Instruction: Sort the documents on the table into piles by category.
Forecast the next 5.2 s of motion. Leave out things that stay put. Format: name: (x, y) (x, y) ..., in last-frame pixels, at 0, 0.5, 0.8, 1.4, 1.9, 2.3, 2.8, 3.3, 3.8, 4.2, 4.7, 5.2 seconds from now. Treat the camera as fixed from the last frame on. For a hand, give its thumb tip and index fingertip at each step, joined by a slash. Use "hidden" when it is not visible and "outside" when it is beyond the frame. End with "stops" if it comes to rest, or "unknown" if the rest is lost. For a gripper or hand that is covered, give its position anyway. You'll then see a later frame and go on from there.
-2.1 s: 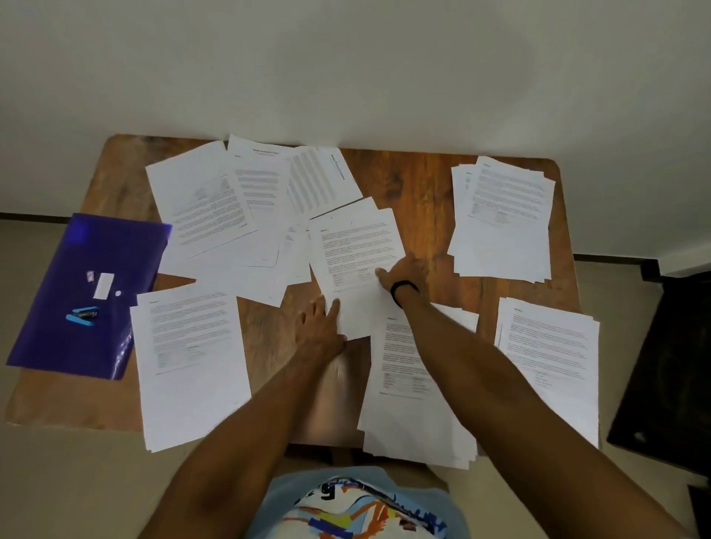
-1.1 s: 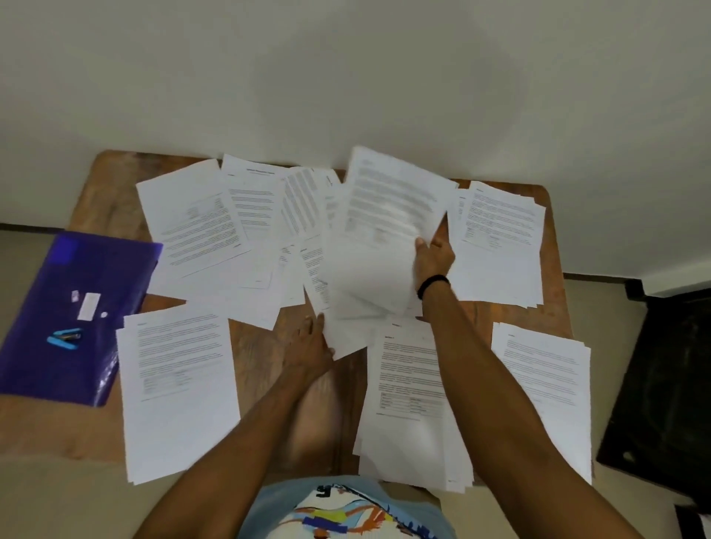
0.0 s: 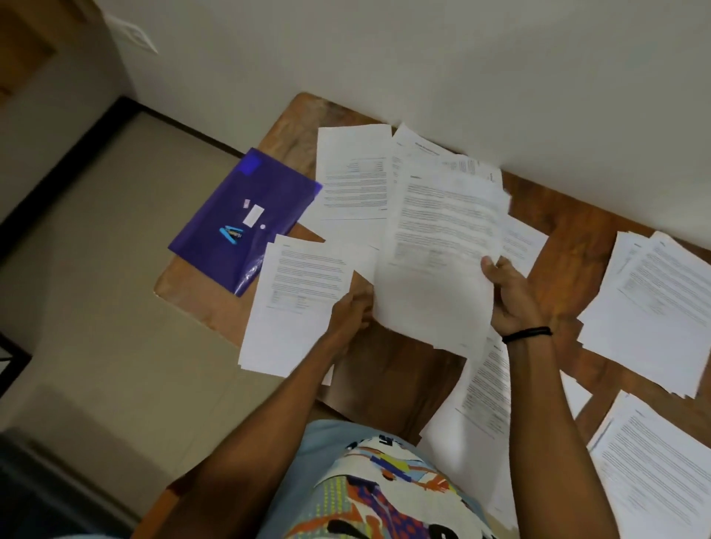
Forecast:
printed paper sheet: (442, 258) (374, 286) (325, 301) (300, 302) (300, 302) (300, 302) (300, 302) (300, 302) (300, 302) hidden hidden hidden
printed paper sheet: (520, 244) (520, 244) (520, 244) (520, 244) (520, 244) (468, 270) (456, 269) (452, 242) (345, 282) (295, 291) (289, 297) (293, 299)
printed paper sheet: (477, 329) (477, 329) (477, 329) (477, 329) (477, 329) (477, 329) (477, 329) (477, 329) (477, 329) (477, 329) (477, 329) (442, 281)
left hand: (369, 289)/(374, 299) (340, 290)/(338, 279) (294, 298)/(277, 283) (320, 335)/(303, 300) (354, 301)/(341, 281) (375, 305)/(368, 290) (369, 306)/(363, 290) (371, 292)/(363, 285) (340, 288)/(336, 272) (276, 302)/(266, 284) (310, 332)/(302, 296) (312, 332)/(304, 296)
right hand: (482, 261)/(478, 254) (417, 281)/(422, 280) (363, 294)/(372, 296) (353, 295)/(356, 292) (424, 298)/(476, 286) (424, 304)/(432, 290) (409, 300)/(439, 285) (453, 260)/(464, 256) (341, 320)/(363, 302) (337, 307)/(341, 312) (350, 297)/(351, 308) (411, 329)/(449, 310)

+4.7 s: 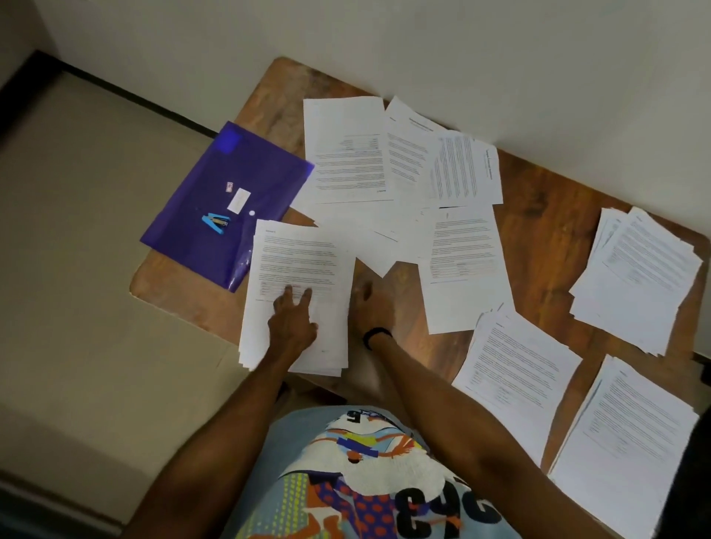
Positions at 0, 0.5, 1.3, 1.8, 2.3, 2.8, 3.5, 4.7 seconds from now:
printed paper sheet: (464, 267) (459, 267) (402, 305) (333, 301) (302, 296) (305, 299) (291, 288) (291, 288)
printed sheet with title: (455, 169) (455, 169) (455, 169) (455, 169) (455, 169) (455, 169) (455, 169) (470, 169)
left hand: (318, 325)/(306, 287) (320, 325)/(309, 288) (350, 268)/(352, 283) (299, 312)/(294, 301) (266, 302)/(249, 292) (282, 327)/(252, 306) (337, 261)/(320, 238) (414, 229)/(393, 185)
right hand: (360, 287)/(360, 298) (420, 313)/(455, 292) (367, 321)/(374, 309) (342, 318)/(368, 320) (333, 307)/(345, 305) (330, 316)/(347, 297) (366, 254)/(375, 228) (444, 191)/(444, 187)

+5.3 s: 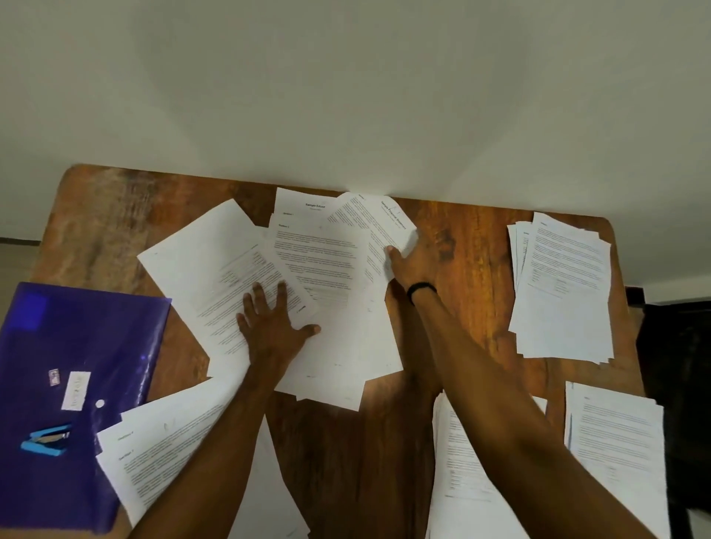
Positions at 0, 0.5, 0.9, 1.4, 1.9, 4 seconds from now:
printed sheet with title: (375, 231) (379, 234) (467, 236) (405, 365) (347, 459) (202, 491)
printed paper sheet: (222, 278) (222, 278) (222, 278) (222, 278) (222, 278) (279, 361)
left hand: (319, 325)/(277, 282) (321, 324)/(285, 279) (331, 311)/(303, 270) (343, 366)/(342, 352) (291, 496)/(293, 491) (268, 377)/(250, 331)
right hand: (385, 248)/(412, 237) (404, 250)/(408, 254) (508, 243)/(525, 231) (474, 336)/(478, 301) (382, 450)/(417, 461) (330, 371)/(329, 361)

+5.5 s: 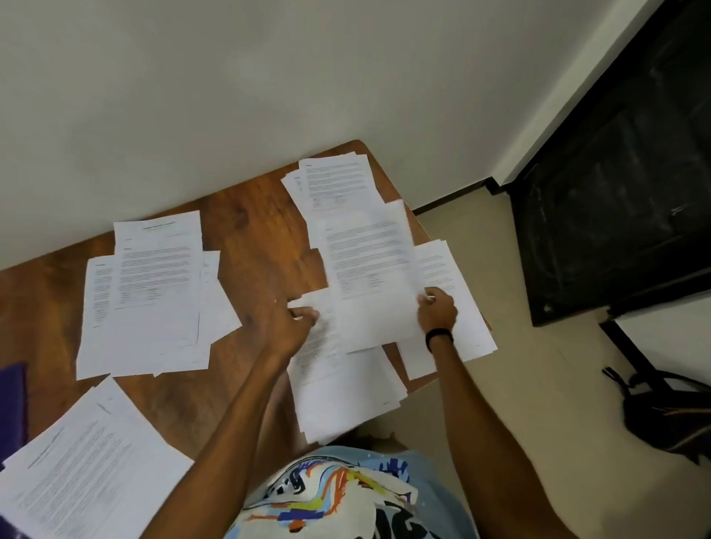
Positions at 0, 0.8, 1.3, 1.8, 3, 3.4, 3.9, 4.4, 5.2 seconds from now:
printed paper sheet: (372, 276) (435, 303) (442, 302) stops
printed paper sheet: (153, 298) (153, 298) (153, 298) (141, 307) (130, 365) (131, 357) (187, 357) (205, 359) (245, 322)
printed sheet with title: (158, 227) (158, 227) (158, 227) (158, 227) (158, 227) (167, 276) (208, 333) hidden hidden
printed paper sheet: (98, 311) (98, 311) (98, 311) (98, 311) (98, 311) (98, 311) (98, 311) (98, 311) (120, 318)
left hand: (318, 307)/(305, 301) (283, 336)/(282, 337) (169, 356)/(162, 352) (157, 356)/(134, 337) (88, 364)/(87, 358) (87, 364)/(86, 360) (142, 342)/(147, 340) (155, 348)/(160, 346) (110, 347)/(82, 354)
right hand: (423, 300)/(420, 299) (421, 310)/(424, 300) (222, 325)/(232, 320) (164, 323)/(199, 308) (187, 294)/(199, 271) (186, 315)/(188, 293) (231, 358)/(227, 343) (207, 344)/(223, 335) (242, 323)/(255, 310)

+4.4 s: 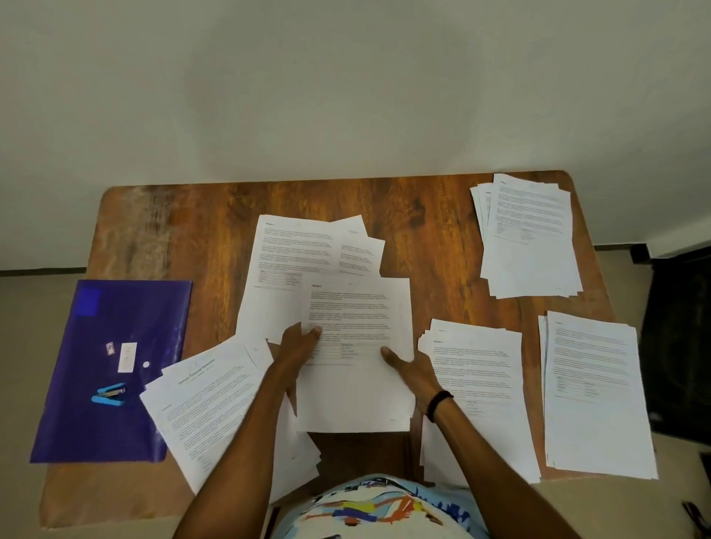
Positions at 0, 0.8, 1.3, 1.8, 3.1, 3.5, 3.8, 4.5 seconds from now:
printed paper sheet: (355, 353) (400, 331) (429, 306) (389, 332) (532, 234) stops
printed paper sheet: (289, 272) (291, 279) (316, 271) (357, 310) hidden hidden hidden hidden
small bunch of printed sheets: (360, 250) (360, 250) (360, 250) (360, 250) (360, 250) (360, 250) (348, 289) (325, 287)
left hand: (321, 328)/(319, 323) (278, 306)/(249, 300) (278, 298)/(267, 291) (351, 334)/(350, 332) (438, 288)/(417, 290) (360, 313)/(331, 292) (354, 347)/(333, 308) (320, 318)/(310, 315)
right hand: (380, 351)/(386, 342) (422, 346)/(426, 330) (426, 336)/(407, 332) (417, 347)/(427, 331) (570, 283)/(599, 299) (401, 283)/(403, 286) (362, 282)/(391, 246) (351, 272)/(355, 255)

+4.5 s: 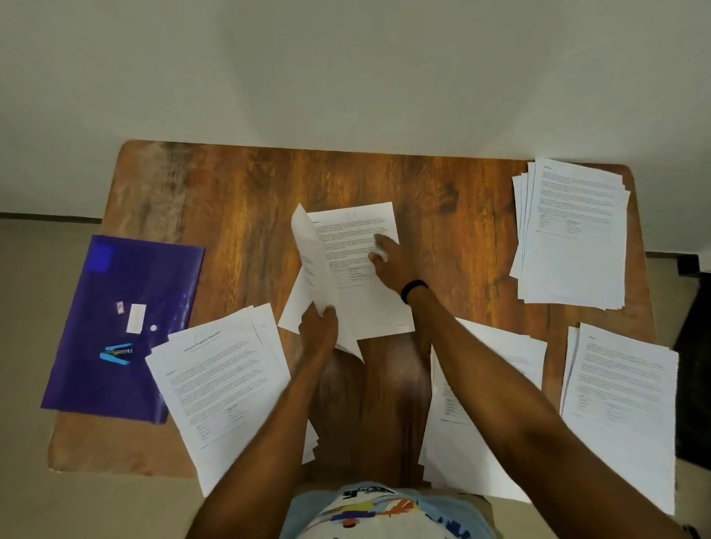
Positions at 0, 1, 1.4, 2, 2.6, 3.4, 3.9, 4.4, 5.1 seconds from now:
printed sheet with title: (224, 395) (224, 395) (224, 395) (224, 395) (224, 395) (224, 395) (224, 395) (232, 400) (257, 388)
small bunch of printed sheets: (339, 276) (369, 339) (464, 401) (552, 477) hidden hidden hidden hidden hidden
stack of printed papers: (483, 406) (483, 406) (483, 406) (483, 406) (471, 423) (414, 355) (439, 252) (432, 221) (432, 221)
stack of printed papers: (228, 397) (228, 397) (228, 397) (228, 397) (228, 397) (228, 397) (228, 397) (235, 400) (259, 385)
left hand: (332, 302)/(321, 298) (368, 334)/(369, 323) (388, 343)/(376, 320) (471, 418)/(452, 387) (450, 424)/(446, 410) (412, 343)/(411, 346) (386, 307)/(369, 292) (291, 378)/(271, 372) (228, 419)/(215, 413)
right hand: (369, 257)/(376, 238) (363, 287)/(355, 304) (434, 344)/(433, 323) (522, 409)/(543, 391) (508, 413)/(522, 399) (485, 388)/(469, 391) (476, 307)/(478, 294) (401, 342)/(397, 354) (305, 404)/(301, 387)

